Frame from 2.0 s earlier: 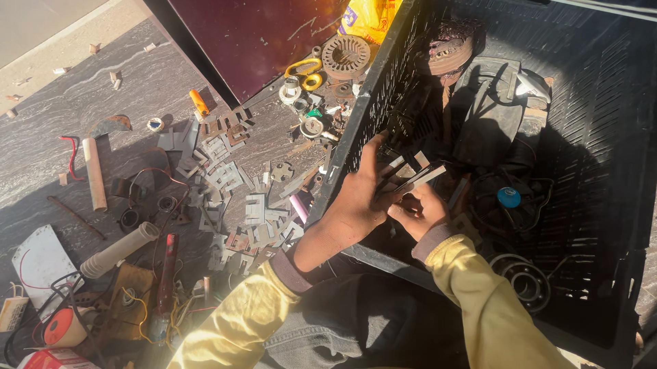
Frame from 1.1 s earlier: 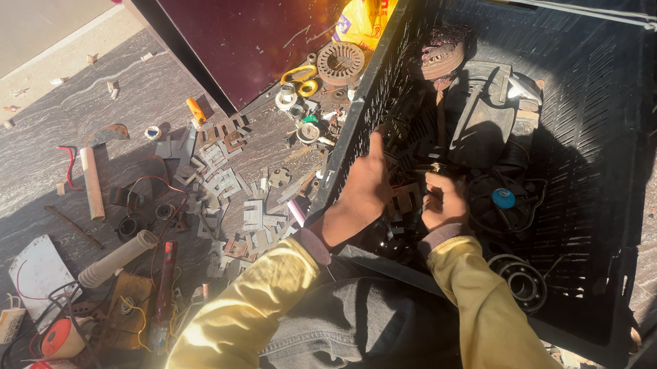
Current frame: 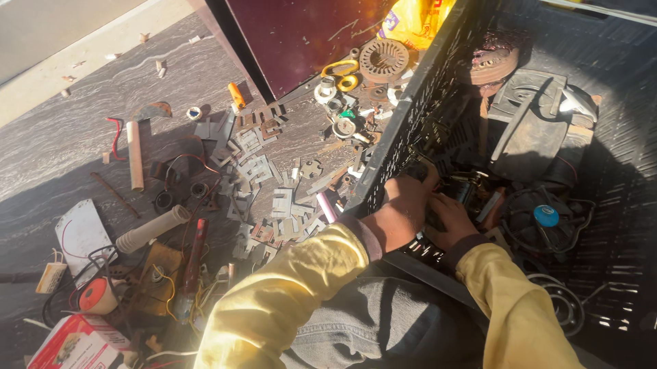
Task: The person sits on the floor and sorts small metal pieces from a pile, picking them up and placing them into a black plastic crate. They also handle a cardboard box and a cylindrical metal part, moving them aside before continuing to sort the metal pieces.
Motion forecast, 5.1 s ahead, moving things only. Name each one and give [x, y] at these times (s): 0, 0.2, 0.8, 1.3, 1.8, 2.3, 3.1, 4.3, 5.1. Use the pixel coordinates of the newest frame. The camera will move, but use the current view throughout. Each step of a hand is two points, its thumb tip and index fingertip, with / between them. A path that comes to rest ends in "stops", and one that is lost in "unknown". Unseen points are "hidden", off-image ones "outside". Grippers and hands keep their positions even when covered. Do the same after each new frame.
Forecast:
small bunch of grey metal plates: [263, 234] [263, 234] [263, 234] [263, 234] [260, 232] [265, 233] [238, 206] [432, 224] hidden
left hand: [416, 210]/[428, 165] [419, 212]/[427, 170] [395, 181]/[402, 112] [275, 223]/[246, 189] [282, 233]/[249, 201] [289, 246]/[262, 209] [260, 197]/[234, 184] [422, 235]/[467, 202] [296, 201]/[257, 184]
right hand: [426, 230]/[421, 197] [421, 230]/[413, 202] [450, 197]/[443, 179] [454, 194]/[450, 177] [456, 196]/[451, 179] [455, 197]/[451, 182] [441, 184]/[434, 171] [590, 204]/[528, 185] [437, 230]/[428, 190]

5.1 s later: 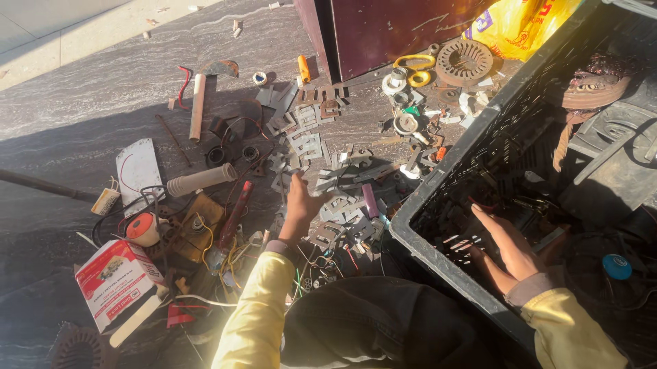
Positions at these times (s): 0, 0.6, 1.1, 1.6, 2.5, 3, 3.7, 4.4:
bunch of grey E-shaped metal plates: [341, 205] [348, 192] [352, 201] [355, 201] [355, 98] [589, 179] [543, 277] [539, 287]
left hand: [336, 189]/[302, 163] [356, 207]/[329, 172] [358, 217]/[349, 184] [356, 218]/[352, 185] [353, 118]/[319, 68] [527, 195]/[571, 117] [545, 249]/[555, 219] [559, 237]/[577, 208]
right hand: [478, 254]/[479, 211] [492, 233]/[497, 198] [490, 233]/[489, 206] [490, 235]/[489, 209] [578, 230]/[586, 214] [643, 308]/[630, 296] [648, 319]/[633, 304] [646, 314]/[630, 303]

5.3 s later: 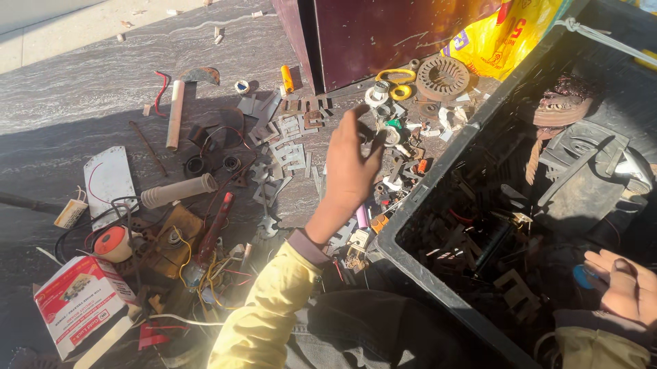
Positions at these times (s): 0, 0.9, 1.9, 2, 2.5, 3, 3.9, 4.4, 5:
bunch of shiny E-shaped metal plates: [288, 157] [304, 168] [309, 172] [309, 172] [309, 172] [309, 172] [322, 170] [328, 163] [326, 170]
steel open-ended wrench: [266, 229] [266, 229] hidden hidden [245, 189] stops
left hand: [381, 143]/[365, 115] [319, 196]/[293, 157] [270, 215]/[251, 189] [274, 215]/[258, 195] [247, 205]/[232, 186] [314, 205]/[268, 182] [350, 193]/[313, 158] [355, 186]/[323, 142] [341, 183]/[329, 154]
right hand: [606, 257]/[616, 246] [543, 236]/[551, 213] [413, 208]/[404, 192] [414, 191]/[408, 191] [407, 175]/[413, 193] stops

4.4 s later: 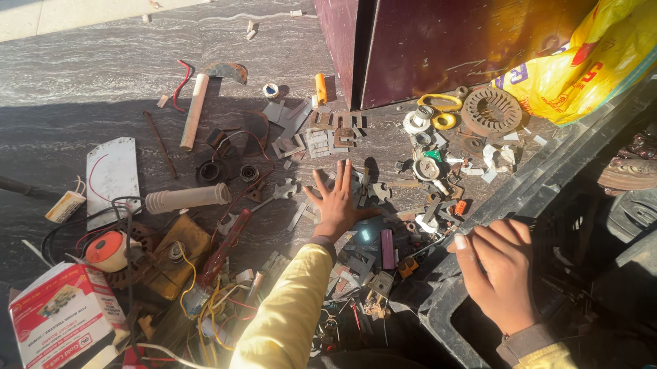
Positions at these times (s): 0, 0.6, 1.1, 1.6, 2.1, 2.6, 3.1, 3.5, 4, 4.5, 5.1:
bunch of shiny E-shaped metal plates: [353, 189] [351, 196] [350, 201] [355, 202] [351, 208] [434, 202] [544, 226] [586, 249] [545, 268] hidden hidden
left hand: [376, 216]/[349, 163] [362, 210]/[354, 178] [359, 221]/[336, 177] [356, 221]/[342, 187] [351, 213]/[329, 187] [432, 197]/[410, 158] [552, 243]/[524, 184] [576, 265]/[568, 209] [524, 257]/[522, 202] [507, 271]/[553, 228] [514, 261]/[533, 211]
right hand: [459, 235]/[458, 250] [458, 235]/[455, 249] [455, 232]/[458, 248] [451, 232]/[456, 244] [452, 230]/[451, 235] [456, 238]/[465, 207] [508, 240]/[536, 216] [543, 259]/[565, 240] [526, 272]/[534, 263] [504, 262]/[520, 254] [516, 267]/[524, 255]

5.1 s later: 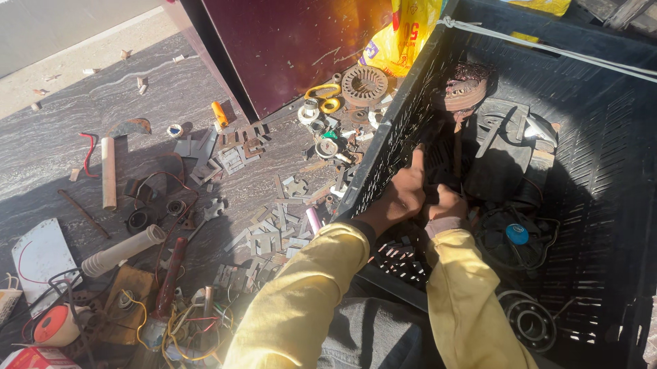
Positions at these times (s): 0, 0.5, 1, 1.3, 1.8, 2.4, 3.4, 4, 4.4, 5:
bunch of grey and rusty metal plates: [269, 231] [269, 231] [269, 231] [269, 231] [269, 231] [269, 231] [279, 223] [281, 216] stops
left hand: [419, 189]/[417, 145] [423, 203]/[417, 159] [427, 204]/[439, 161] [424, 201]/[417, 161] [419, 180]/[412, 156] [421, 186]/[424, 149] [296, 239]/[262, 206] [315, 223]/[273, 196] [292, 212]/[270, 197] [297, 229]/[261, 197]
right hand: [425, 194]/[429, 183] [453, 187]/[449, 174] [459, 183]/[452, 178] [463, 183]/[457, 178] [465, 183]/[452, 180] [456, 157]/[443, 154] [434, 150]/[406, 126] [356, 217]/[336, 203] stops

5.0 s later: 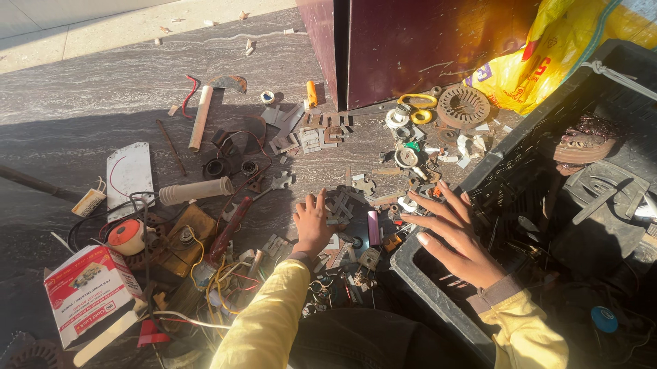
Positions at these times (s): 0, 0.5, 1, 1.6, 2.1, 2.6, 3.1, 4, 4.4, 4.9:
bunch of grey and rusty metal plates: [337, 210] [333, 215] [337, 213] [347, 213] [340, 213] [341, 212] [339, 216] [371, 144] [478, 189] [544, 218]
left hand: [344, 229]/[321, 187] [336, 243]/[321, 186] [342, 233]/[324, 188] [349, 235]/[330, 183] [346, 238]/[319, 191] [346, 238]/[326, 197] [346, 228]/[332, 206] [374, 143]/[354, 126] [464, 168]/[447, 146] [525, 204]/[520, 162]

